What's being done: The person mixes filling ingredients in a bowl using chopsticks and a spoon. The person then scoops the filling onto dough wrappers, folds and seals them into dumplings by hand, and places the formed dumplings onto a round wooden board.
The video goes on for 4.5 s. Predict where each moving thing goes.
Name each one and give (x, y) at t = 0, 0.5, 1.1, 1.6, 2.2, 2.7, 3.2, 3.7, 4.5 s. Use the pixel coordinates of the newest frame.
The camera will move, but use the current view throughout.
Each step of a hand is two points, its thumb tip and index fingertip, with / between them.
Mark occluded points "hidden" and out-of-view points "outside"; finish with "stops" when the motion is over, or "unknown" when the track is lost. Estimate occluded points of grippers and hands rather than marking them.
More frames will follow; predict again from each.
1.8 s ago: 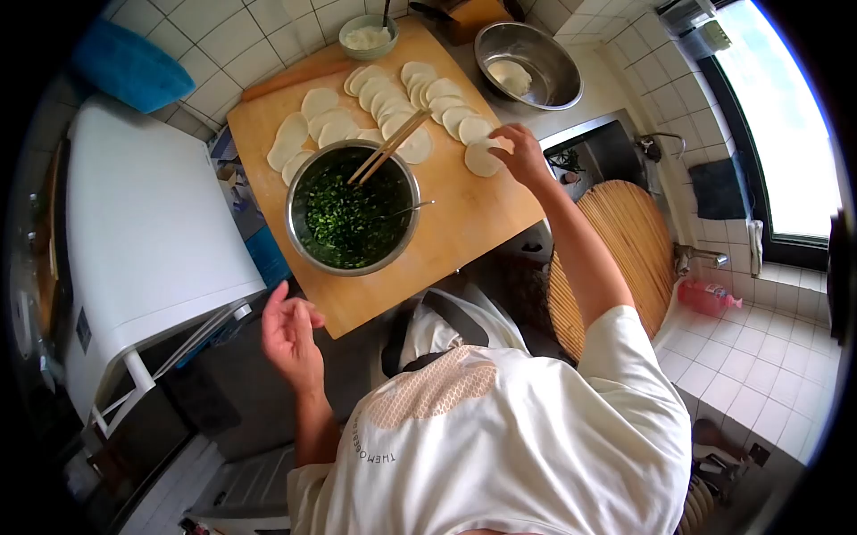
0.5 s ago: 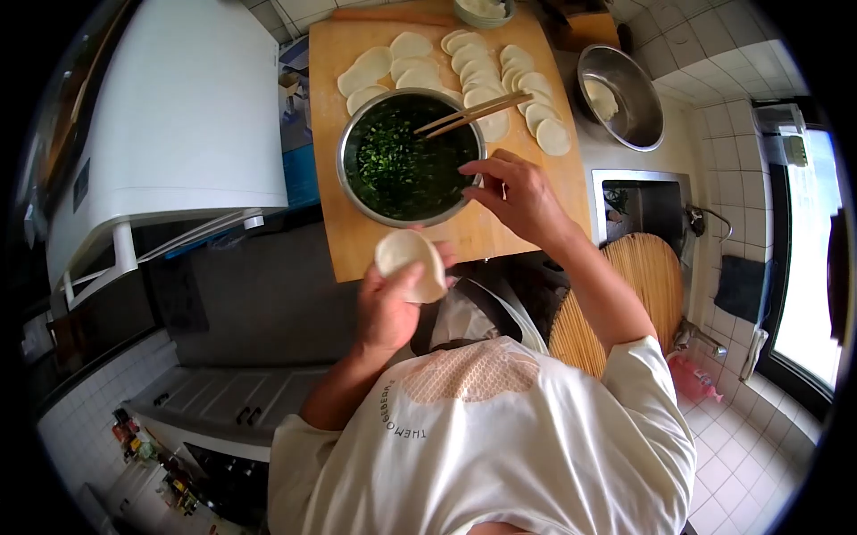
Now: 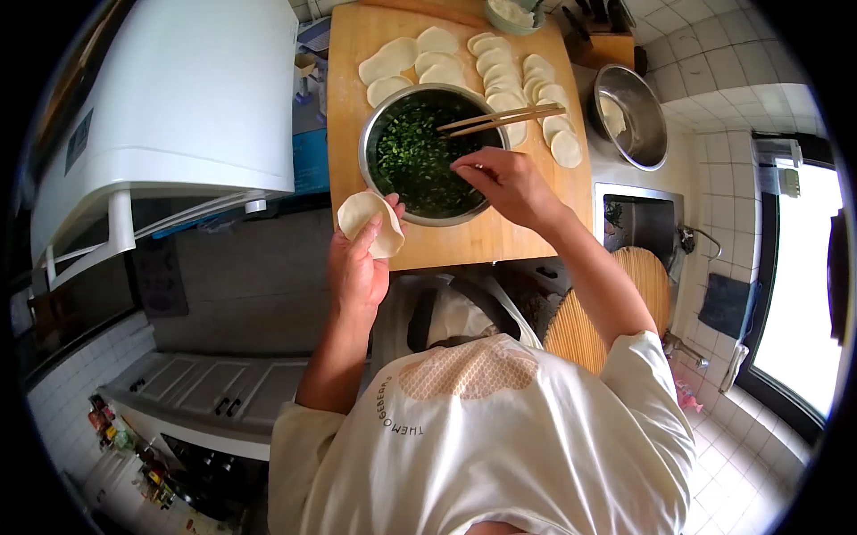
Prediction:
metal spoon: (471, 189) (482, 188) (484, 179) (491, 177) (465, 186) (466, 187) (483, 188) stops
round dumpling wrapper: (370, 223) (372, 221) (365, 213) (381, 202) (411, 176) (407, 171) (405, 183) (423, 188) (420, 198)
left hand: (377, 214)/(374, 195) (378, 211)/(375, 192) (345, 204)/(359, 181) (379, 194)/(380, 169) (368, 157)/(404, 136) (361, 158)/(404, 137) (360, 163)/(406, 149) (402, 174)/(422, 160) (404, 191)/(428, 175)
right hand: (464, 171)/(459, 161) (502, 184)/(494, 186) (532, 166)/(512, 173) (536, 164)/(519, 172) (490, 214)/(486, 197) (491, 228)/(488, 213) (483, 232)/(476, 198) (466, 226)/(456, 206) (437, 189)/(434, 179)

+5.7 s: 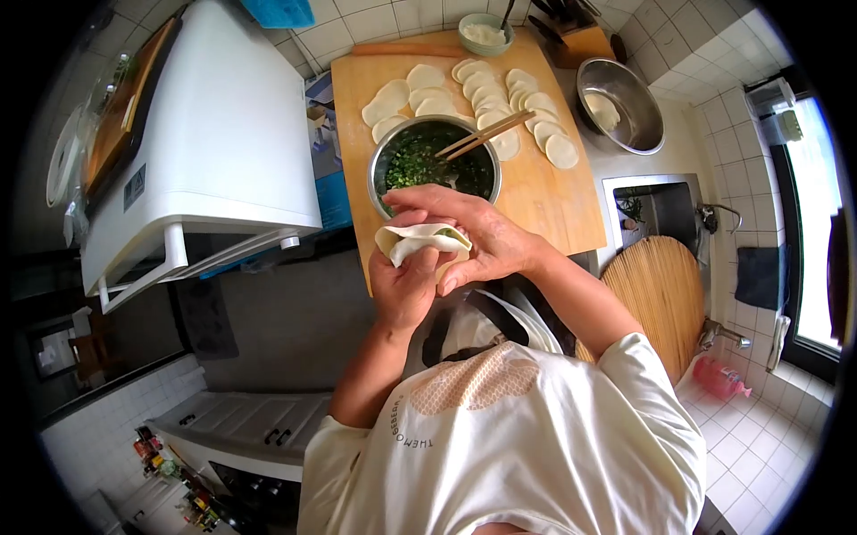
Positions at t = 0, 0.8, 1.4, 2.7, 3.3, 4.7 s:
round dumpling wrapper: (422, 241) (426, 255) (428, 246) (503, 287) (532, 302) (512, 263)
left hand: (428, 254)/(423, 211) (448, 267)/(417, 215) (422, 229)/(434, 218) (483, 243)/(484, 250) (514, 259)/(514, 262) (446, 217)/(511, 204)
right hand: (443, 301)/(402, 194) (442, 249)/(411, 213) (429, 227)/(403, 200) (490, 243)/(432, 229) (519, 259)/(469, 249) (501, 279)/(510, 254)

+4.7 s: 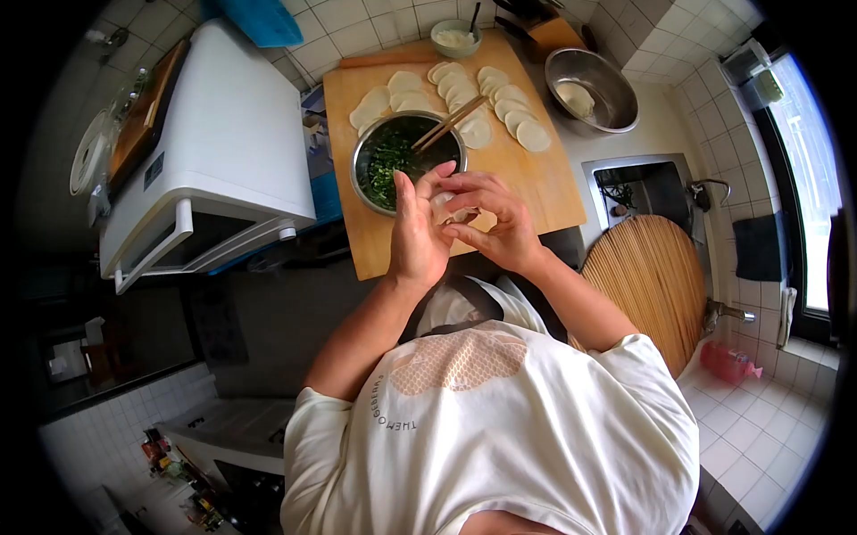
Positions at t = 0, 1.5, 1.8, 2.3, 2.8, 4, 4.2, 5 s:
metal spoon: hidden (433, 191) (433, 191) (433, 191) (433, 191) (426, 151) (423, 174) (445, 169)
round dumpling wrapper: (449, 207) (676, 256) stops
round dumpling wrapper: (533, 135) (533, 135) (533, 135) (530, 136) (543, 131) (350, 205) (353, 208) (345, 201)
left hand: (391, 176)/(455, 166) (539, 213)/(541, 207) (527, 214)/(532, 208) (481, 221)/(486, 214) (471, 199)/(483, 195) (340, 197)/(347, 187) (344, 199)/(351, 190) (345, 196)/(343, 181)
right hand: (449, 232)/(452, 205) (682, 250)/(683, 256) (627, 172)/(632, 168) (528, 128)/(524, 120) (539, 116)/(538, 116) (438, 152)/(434, 148) (430, 171)/(426, 170) (471, 144)/(460, 156)

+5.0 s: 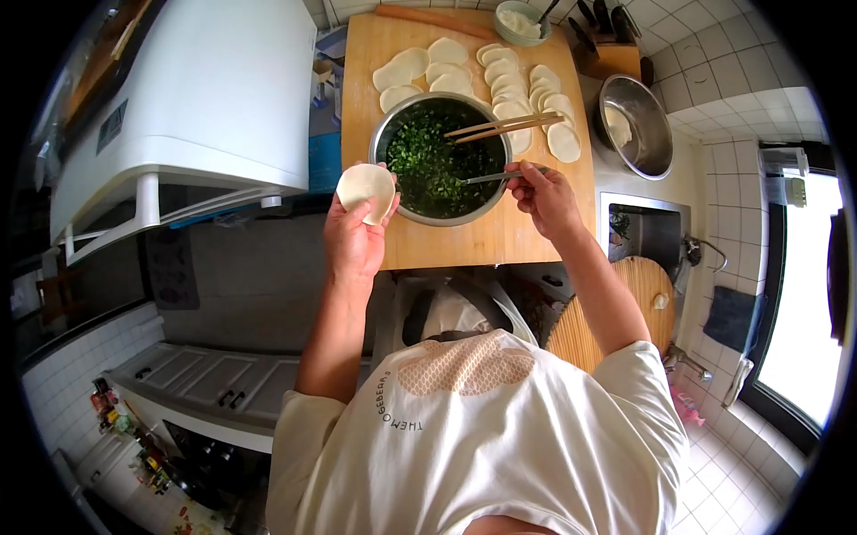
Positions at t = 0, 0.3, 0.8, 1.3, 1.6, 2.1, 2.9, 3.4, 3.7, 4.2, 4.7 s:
metal spoon: (485, 178) (489, 158) (467, 183) (452, 196) (451, 197) (482, 168) (461, 181) (486, 199) (496, 216) stops
round dumpling wrapper: (366, 193) (397, 183) (423, 168) (415, 169) (410, 169) (397, 164) (390, 163) (402, 171) (430, 184) (443, 197) (455, 204)
left hand: (369, 189)/(366, 166) (364, 169)/(391, 157) (378, 151)/(423, 139) (371, 155)/(415, 141) (369, 154)/(408, 141) (352, 153)/(392, 136) (347, 161)/(384, 137) (362, 160)/(396, 142) (399, 167)/(431, 152) (425, 182)/(450, 171) (424, 187)/(457, 170)
right hand: (524, 162)/(508, 170) (544, 148)/(522, 153) (498, 211)/(492, 193) (484, 241)/(475, 223) (486, 239)/(473, 223) (533, 187)/(511, 175) (519, 185)/(497, 184) (496, 200)/(490, 186) (480, 234)/(462, 216) (459, 192)/(450, 177) (456, 187)/(454, 180)

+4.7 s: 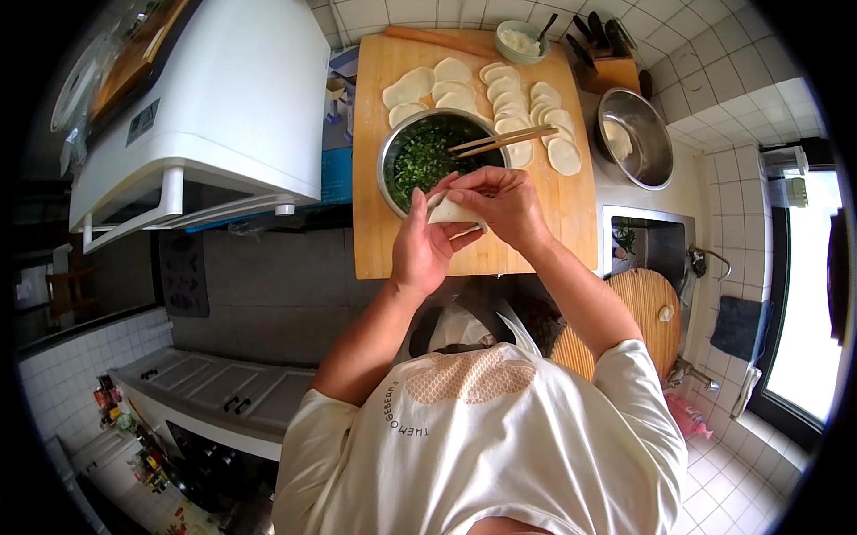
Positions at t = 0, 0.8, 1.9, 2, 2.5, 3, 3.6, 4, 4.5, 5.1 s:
round dumpling wrapper: (454, 210) (454, 196) (478, 204) (479, 202) (488, 207) (491, 218) (514, 271) (520, 267) (520, 206) (518, 224)
left hand: (424, 193)/(456, 179) (486, 202)/(476, 182) (501, 223)/(487, 174) (504, 213)/(490, 173) (482, 186)/(501, 193) (487, 186)/(496, 206) (512, 235)/(510, 237) (520, 231)/(516, 239) (473, 161)/(541, 198) (462, 168)/(525, 175)
right hand: (454, 194)/(453, 187) (473, 185)/(469, 167) (496, 205)/(470, 155) (496, 199)/(473, 150) (487, 189)/(476, 149) (495, 187)/(456, 164) (524, 238)/(477, 209) (532, 232)/(489, 205) (520, 245)/(540, 155) (508, 240)/(521, 206)

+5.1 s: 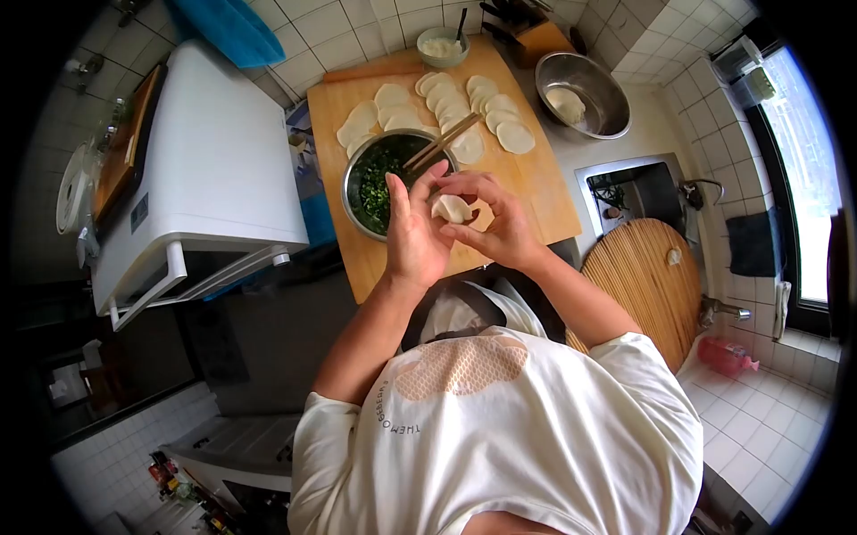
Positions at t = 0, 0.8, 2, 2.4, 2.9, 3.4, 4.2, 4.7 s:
round dumpling wrapper: (453, 209) (481, 217) (585, 206) (605, 216) (678, 263) stops
left hand: (384, 178)/(449, 165) (428, 177)/(480, 176) (542, 163)/(580, 175) (578, 172)/(605, 187) (621, 221)/(626, 229) (611, 242)/(614, 245) (522, 226)/(515, 254) (472, 214)/(479, 212)
right hand: (450, 226)/(447, 192) (483, 225)/(484, 213) (590, 228)/(601, 211) (615, 235)/(633, 213) (682, 265)/(679, 263) (687, 271)/(685, 273) (526, 129)/(530, 123) (532, 121)/(531, 122)

